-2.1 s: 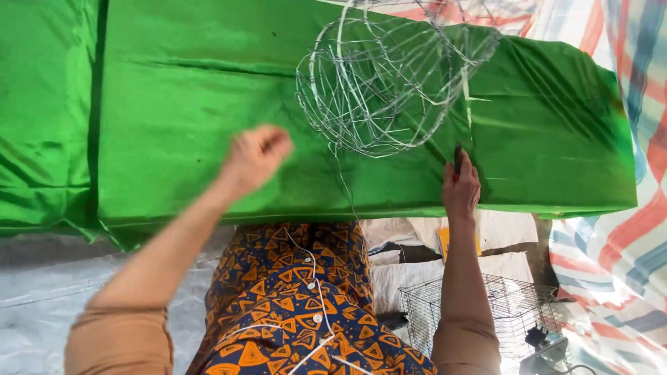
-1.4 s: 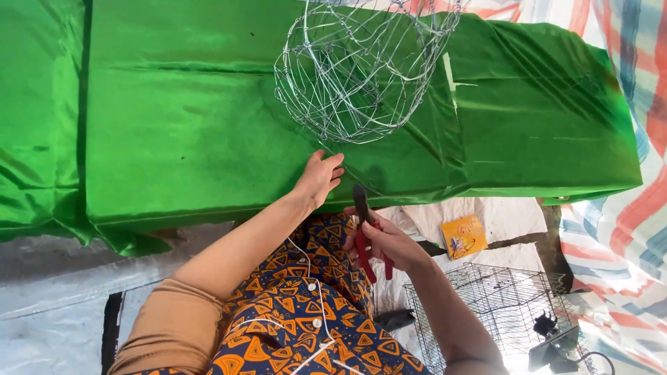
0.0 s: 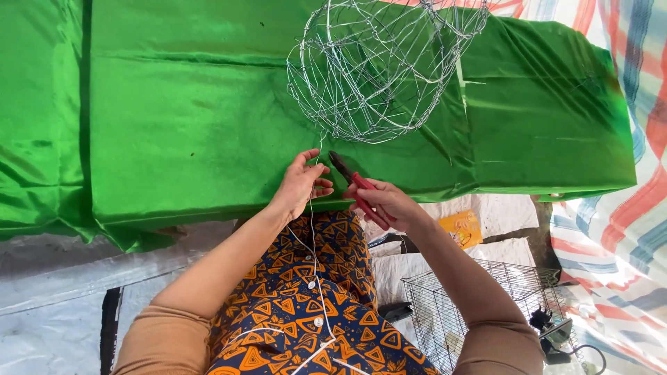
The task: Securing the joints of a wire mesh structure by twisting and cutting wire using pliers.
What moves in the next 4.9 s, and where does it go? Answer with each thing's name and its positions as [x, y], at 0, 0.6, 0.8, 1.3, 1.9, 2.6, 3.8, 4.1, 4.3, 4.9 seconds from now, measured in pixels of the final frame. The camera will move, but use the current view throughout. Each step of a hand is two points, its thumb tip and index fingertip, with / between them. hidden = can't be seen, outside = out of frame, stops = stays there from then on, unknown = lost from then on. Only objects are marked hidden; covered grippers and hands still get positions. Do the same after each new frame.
red-handled pliers: [357, 185] [354, 173] [354, 169] [354, 164] [358, 162] [355, 162] [345, 174] [346, 172] [348, 171] [353, 166]
long thin binding wire: [313, 193] [309, 194] [309, 194] [308, 190] [296, 189] [296, 155] [236, 148] [229, 129] [228, 134] [225, 129]
left hand: [319, 166]/[316, 151] [313, 169]/[315, 153] [315, 170]/[317, 154] [314, 170]/[315, 155] [310, 167]/[310, 152] [295, 162]/[306, 154] [283, 144]/[288, 149] [289, 138]/[285, 144] [287, 140]/[283, 147] [281, 133]/[282, 144]
right hand: [358, 191]/[350, 189] [360, 175]/[350, 174] [359, 169]/[350, 169] [354, 163]/[347, 165] [364, 181]/[356, 171] [371, 186]/[362, 186] [359, 195]/[340, 179] [364, 194]/[345, 175] [365, 193]/[347, 174] [371, 190]/[361, 191]

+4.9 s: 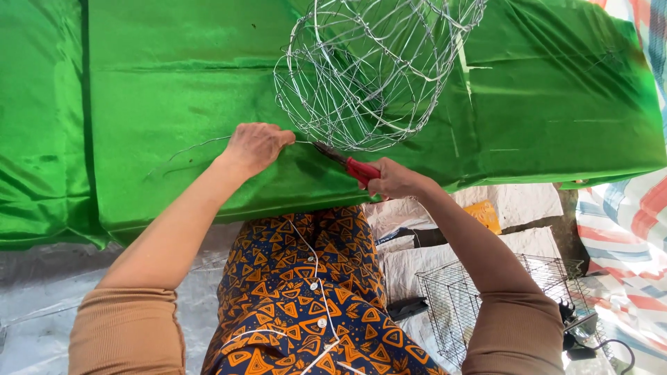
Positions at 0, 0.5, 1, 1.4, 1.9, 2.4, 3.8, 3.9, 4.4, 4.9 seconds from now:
wire mesh basket frame: [370, 68] [366, 71] [363, 71] [359, 75] [359, 72] [360, 73] [353, 58] [353, 54] [361, 43] [363, 34]
red-handled pliers: [352, 166] [349, 163] [350, 170] [355, 178] [402, 190] [409, 144] [398, 179] stops
long thin binding wire: [221, 138] [215, 137] [221, 164] [294, 157] [217, 166] [221, 164] [218, 160] [212, 166] [191, 142] [205, 53]
left hand: [280, 137]/[281, 147] [276, 139]/[276, 149] [281, 152]/[282, 159] [284, 158]/[271, 174] [280, 149]/[269, 164] [285, 153]/[275, 161] [284, 136]/[273, 153] [292, 133]/[272, 146] [274, 112]/[263, 127] [280, 89]/[267, 97]
right hand: [373, 189]/[363, 191] [372, 182]/[350, 161] [372, 199]/[350, 167] [374, 208]/[357, 176] [417, 218]/[404, 185] [402, 164]/[419, 139] [392, 110]/[386, 127] [392, 105]/[387, 123] [394, 99]/[388, 115] [394, 93]/[391, 109]

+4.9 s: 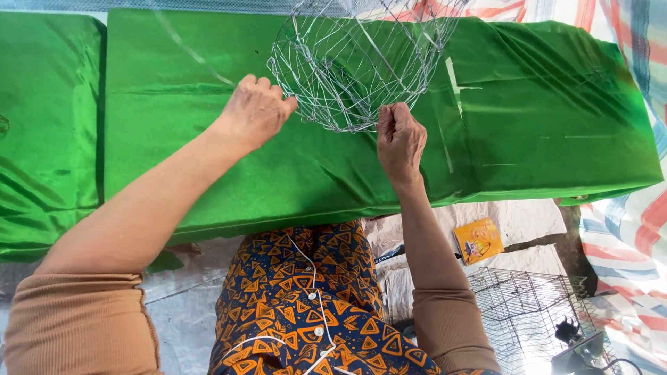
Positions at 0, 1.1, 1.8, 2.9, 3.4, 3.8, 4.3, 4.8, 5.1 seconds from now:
wire mesh basket frame: [360, 57] [345, 85] [347, 81] [345, 84] [346, 82] [347, 82] [348, 81] [356, 71] [354, 75]
long thin binding wire: [217, 75] [242, 123] [253, 110] [426, 125] [392, 109] [387, 111] [377, 111] [349, 124] [348, 124]
left hand: [284, 107]/[272, 114] [296, 155]/[291, 162] [319, 136]/[306, 149] [297, 170]/[292, 172] [302, 175]/[309, 155] [314, 167]/[320, 168] [305, 167]/[307, 171] [312, 165]/[317, 164] [319, 149]/[325, 153]
right hand: [389, 108]/[387, 123] [370, 163]/[376, 155] [338, 159]/[337, 151] [359, 149]/[352, 146] [333, 149]/[329, 148] [326, 152]/[321, 152] [326, 149]/[327, 148] [347, 127]/[350, 128] [343, 130]/[343, 128]

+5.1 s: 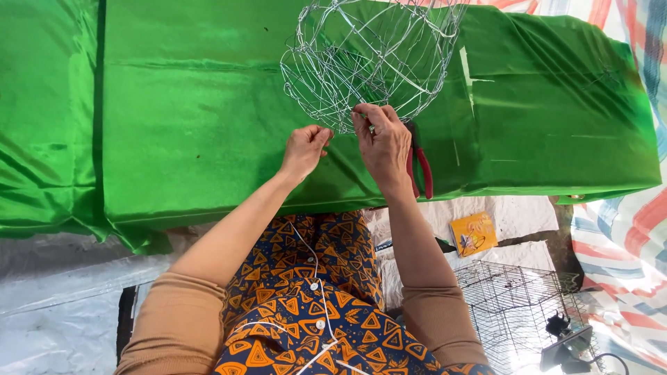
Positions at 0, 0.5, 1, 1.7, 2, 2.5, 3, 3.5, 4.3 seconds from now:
long thin binding wire: [360, 107] [362, 109] [360, 109] [416, 87] [424, 83] [417, 105] [405, 98] [397, 106] [392, 112]
left hand: [326, 133]/[332, 137] [323, 128]/[323, 129] [327, 137]/[326, 136] [345, 152]/[343, 143] [378, 121]/[381, 96] [365, 130]/[347, 106] [357, 93]/[348, 90] [355, 101]/[349, 82] [359, 96]/[358, 98]
right hand: [356, 113]/[356, 111] [353, 122]/[362, 111] [354, 119]/[352, 124] [362, 120]/[358, 112] [366, 128]/[362, 126] [354, 132]/[354, 132] [345, 132]/[342, 128] [340, 135]/[336, 134] [340, 138]/[335, 138]

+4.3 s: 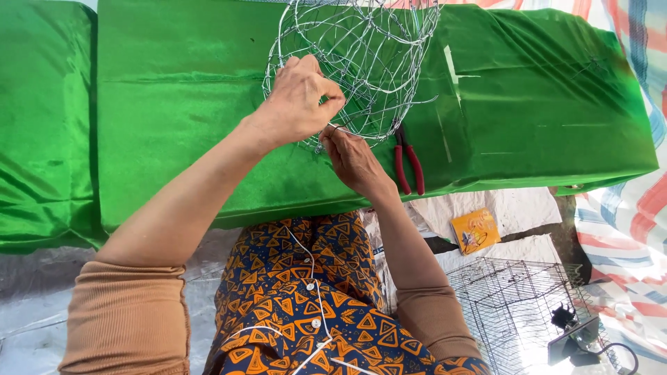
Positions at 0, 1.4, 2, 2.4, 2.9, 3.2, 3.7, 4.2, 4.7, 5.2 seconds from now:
wire mesh basket frame: [352, 69] [345, 62] [337, 63] [358, 66] [355, 69] [353, 69] [356, 68] [357, 68] [353, 62] [350, 55]
long thin binding wire: [375, 111] [370, 105] [363, 102] [401, 88] [401, 104] [401, 113] [404, 90] [408, 93] [364, 65] hidden
left hand: [342, 98]/[342, 100] [333, 84]/[318, 56] [332, 82]/[351, 72] [329, 133]/[336, 124] [317, 124]/[315, 127] [310, 134]/[321, 122] [337, 139]/[340, 126] [337, 125]/[342, 122] [356, 97]/[348, 94] [355, 80]/[353, 77]
right hand: [326, 140]/[322, 140] [317, 138]/[317, 140] [324, 131]/[323, 130] [338, 127]/[333, 126] [344, 123]/[339, 125] [340, 125]/[336, 129] [343, 123]/[347, 131] [360, 112]/[357, 123] [365, 70]/[364, 64] [390, 174]/[408, 167]

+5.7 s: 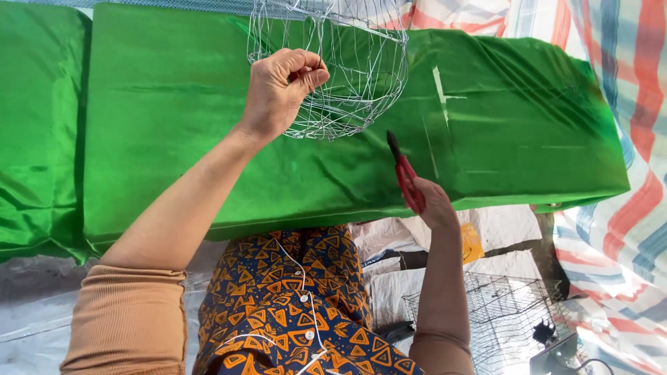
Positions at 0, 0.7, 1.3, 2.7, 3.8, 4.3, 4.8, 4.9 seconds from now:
wire mesh basket frame: [327, 58] [319, 55] [341, 68] [350, 72] [348, 62] [346, 69] stops
red-handled pliers: [403, 169] [379, 176] [382, 165] [374, 168] [377, 169] [371, 170] [376, 166] [377, 166]
left hand: [330, 75]/[325, 77] [328, 65]/[324, 70] [361, 97]/[360, 90] [370, 102]/[369, 99] [364, 88]/[362, 86] [365, 81]/[359, 82] [373, 67]/[363, 69] [374, 66]/[364, 69]
right hand: [414, 178]/[404, 184] [375, 205]/[377, 202] [380, 185]/[398, 194] [371, 192]/[385, 163] [373, 196]/[368, 177] [363, 191]/[377, 159] [376, 171]/[388, 152] [378, 170]/[389, 151]

